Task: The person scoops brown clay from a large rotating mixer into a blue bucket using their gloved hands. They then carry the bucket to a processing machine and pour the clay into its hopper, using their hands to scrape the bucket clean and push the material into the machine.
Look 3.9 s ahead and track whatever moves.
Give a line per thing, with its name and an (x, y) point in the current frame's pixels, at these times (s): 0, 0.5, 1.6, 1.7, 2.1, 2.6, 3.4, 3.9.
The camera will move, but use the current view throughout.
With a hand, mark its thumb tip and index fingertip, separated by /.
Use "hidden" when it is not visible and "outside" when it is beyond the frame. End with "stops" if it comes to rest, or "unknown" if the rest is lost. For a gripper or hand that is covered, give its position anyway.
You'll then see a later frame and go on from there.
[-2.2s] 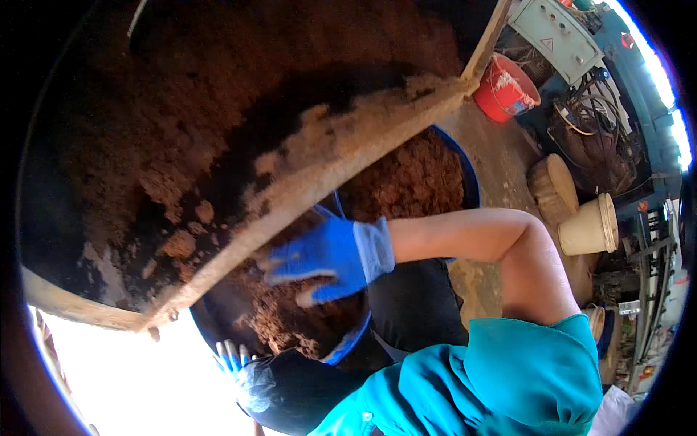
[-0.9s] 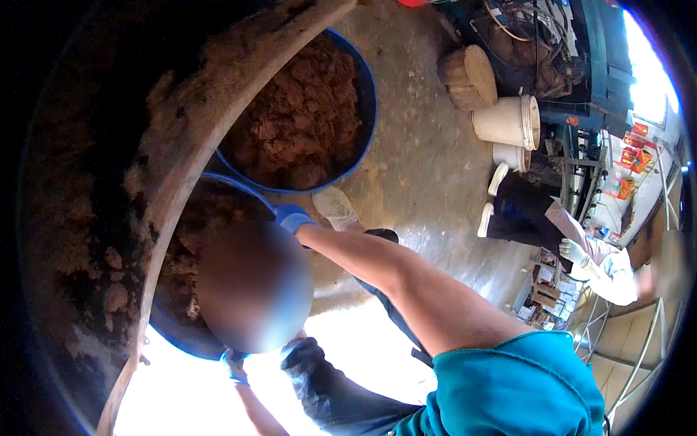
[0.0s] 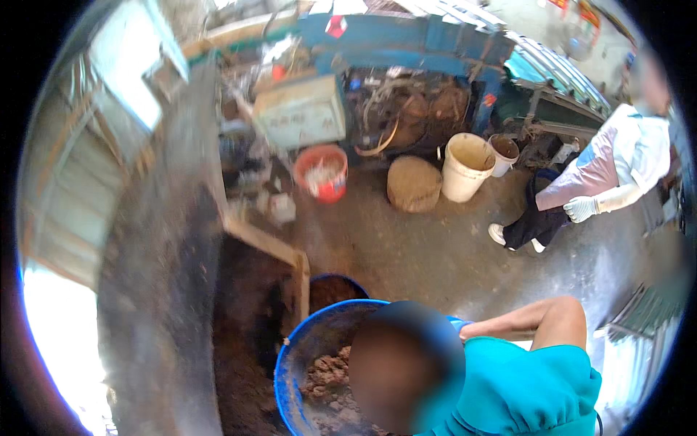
blue plastic bucket: (365, 381) (394, 324) (324, 57) (318, 28) (325, 9) (320, 37) outside outside
batch of lumpy brown clay: (343, 387) (405, 329) (330, 51) (325, 21) (329, 8) (320, 49) (373, 0) (380, 9)
left hand: (361, 433)/(357, 430) (350, 402)/(347, 402) (275, 106)/(268, 102) (263, 63)/(255, 60) (263, 17)/(261, 23) (268, 73)/(280, 73) outside outside
right hand: (433, 341)/(434, 339) (487, 301)/(487, 301) (391, 41)/(392, 44) (383, 16)/(383, 18) (371, 2)/(375, 7) outside outside outside

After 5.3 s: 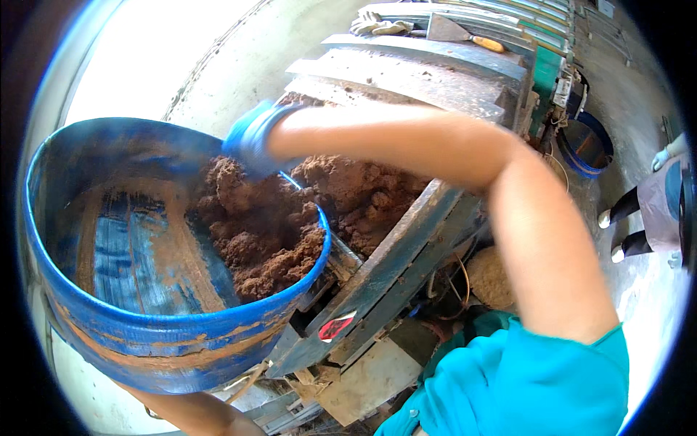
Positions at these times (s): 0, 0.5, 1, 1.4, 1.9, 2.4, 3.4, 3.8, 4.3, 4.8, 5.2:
blue plastic bucket: (172, 253) (175, 275) (220, 271) (209, 277) stops
batch of lumpy brown clay: (289, 216) (325, 175) (321, 170) (356, 171) (333, 117) (322, 119) (318, 122) (324, 136) (325, 144) (318, 122) (346, 181)
left hand: (101, 335)/(104, 318) (139, 360)/(142, 344) (198, 375)/(192, 363) (348, 371)/(324, 347) (358, 178)/(342, 177) (407, 194)/(403, 185) (368, 136)/(363, 156) (327, 121)/(325, 131) (325, 119)/(327, 128) (285, 127)/(289, 142) (279, 130)/(277, 142)
right hand: (265, 164)/(265, 152) (332, 178)/(321, 162) (375, 219)/(363, 220) (336, 162)/(325, 143) (404, 167)/(377, 157) (437, 166)/(419, 171) (393, 137)/(387, 132) (362, 125)/(360, 128) (361, 149)/(366, 152) (383, 126)/(394, 124) (374, 119)/(384, 117)

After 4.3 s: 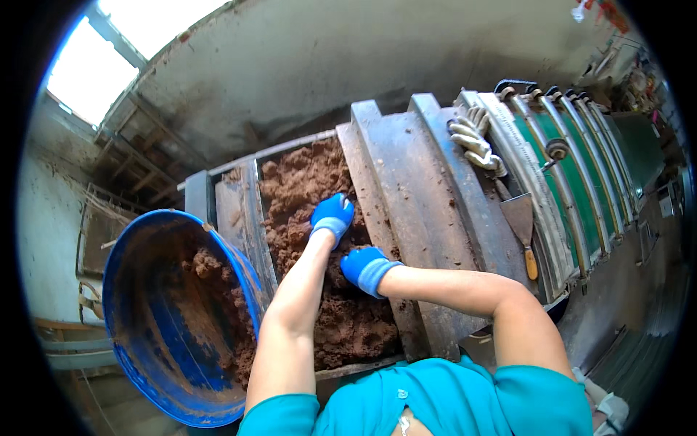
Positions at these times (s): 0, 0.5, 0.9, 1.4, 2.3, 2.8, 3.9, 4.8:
blue plastic bucket: (183, 318) (183, 318) (183, 318) (183, 318) (172, 316) (179, 229) (162, 250) (186, 285)
batch of lumpy brown clay: (325, 251) (329, 248) (326, 257) (328, 272) (326, 278) (318, 273) (316, 271) (338, 264)
left hand: (343, 200)/(339, 205) (302, 179)/(297, 192) (296, 164)/(288, 168) (338, 317)/(318, 295) (161, 407)/(153, 378) (102, 301)/(61, 253) (86, 350)/(72, 318) (217, 376)/(216, 367)
right hand: (351, 273)/(353, 273) (375, 299)/(385, 296) (373, 288)/(383, 286) (371, 339)/(367, 322) (250, 374)/(253, 362) (266, 351)/(240, 306) (303, 219)/(299, 201) (270, 171)/(274, 145)

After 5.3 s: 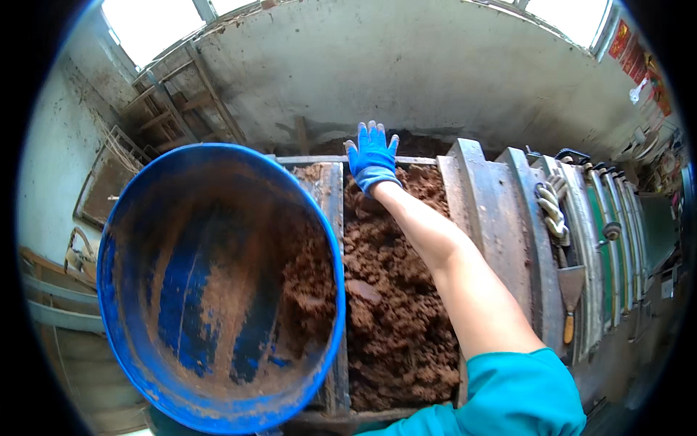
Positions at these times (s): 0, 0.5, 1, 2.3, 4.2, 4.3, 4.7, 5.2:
batch of lumpy brown clay: (392, 289) (404, 296) (408, 289) (410, 295) (379, 280) stops
left hand: (234, 389)/(234, 381) (242, 399)/(241, 393) (227, 392)/(223, 380) (344, 429)/(330, 419) (398, 319)/(388, 319) (399, 318)/(391, 319) (403, 316)/(395, 317) (414, 254)/(406, 256)
right hand: (350, 144)/(365, 123) (346, 171)/(355, 145) (360, 236)/(369, 209) (362, 396)/(355, 377) (425, 317)/(421, 307) (421, 319)/(416, 310) (415, 313)/(413, 308) (419, 213)/(416, 209)

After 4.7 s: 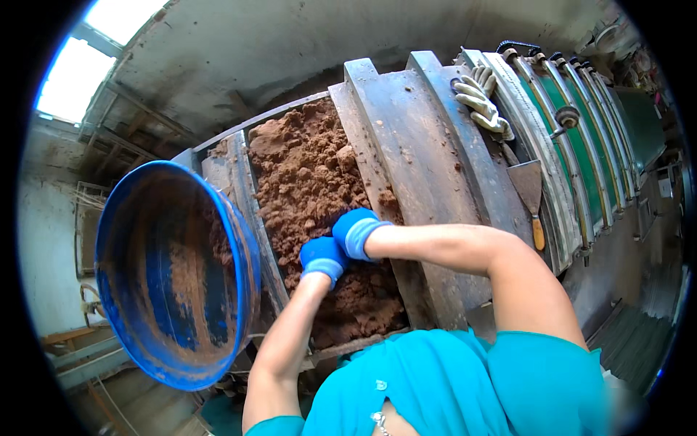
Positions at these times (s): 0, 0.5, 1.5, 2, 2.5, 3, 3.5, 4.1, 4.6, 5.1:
blue plastic bucket: (176, 275) (176, 275) (176, 275) (176, 275) (176, 275) (176, 275) (176, 275) (164, 263) (381, 216) (85, 314)
batch of lumpy brown clay: (321, 218) (324, 225) (319, 214) (321, 215) (334, 221) (333, 208) (325, 216) (323, 258) (330, 253) (337, 247)
left hand: (343, 251)/(338, 253) (331, 188)/(327, 192) (367, 317)/(363, 293) (330, 340)/(324, 331) (294, 344)/(281, 328) (291, 344)/(280, 330) (208, 383)/(186, 378) (156, 376)/(108, 378) (425, 341)/(446, 339) outside
right hand: (347, 245)/(348, 240) (325, 149)/(324, 146) (368, 278)/(360, 253) (348, 343)/(341, 336) (323, 307)/(326, 288) (316, 313)/(315, 300) (341, 315)/(344, 305) (405, 262)/(367, 259) (508, 231)/(487, 225) (229, 82)/(151, 125)

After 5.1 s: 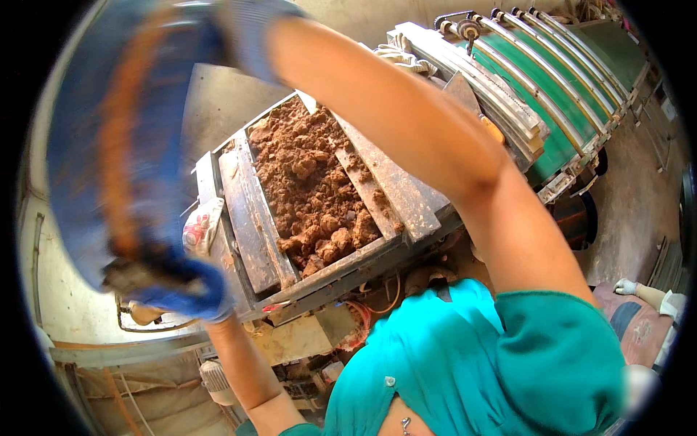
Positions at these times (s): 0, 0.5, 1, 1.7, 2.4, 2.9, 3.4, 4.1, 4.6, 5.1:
blue plastic bucket: (131, 147) (187, 244) (191, 237) stops
batch of lumpy brown clay: (308, 185) (308, 185) (294, 189) (292, 190) (282, 176) (282, 188) (302, 192) (307, 187) (313, 193) (300, 191)
left hand: (162, 250)/(124, 263) (188, 312)/(193, 312) (278, 266)/(253, 249) (311, 277)/(286, 262) (296, 289)/(290, 281) (281, 271)/(258, 253) (296, 194)/(277, 178) (290, 264)/(272, 244) (288, 261)/(267, 243) (321, 265)/(301, 246)
right hand: (197, 36)/(190, 49) (291, 130)/(303, 123) (284, 226)/(284, 214) (301, 269)/(290, 257) (277, 278)/(264, 258) (282, 243)/(268, 225) (300, 203)/(296, 176) (256, 160)/(267, 145) (273, 132)/(281, 114) (353, 207)/(357, 187)

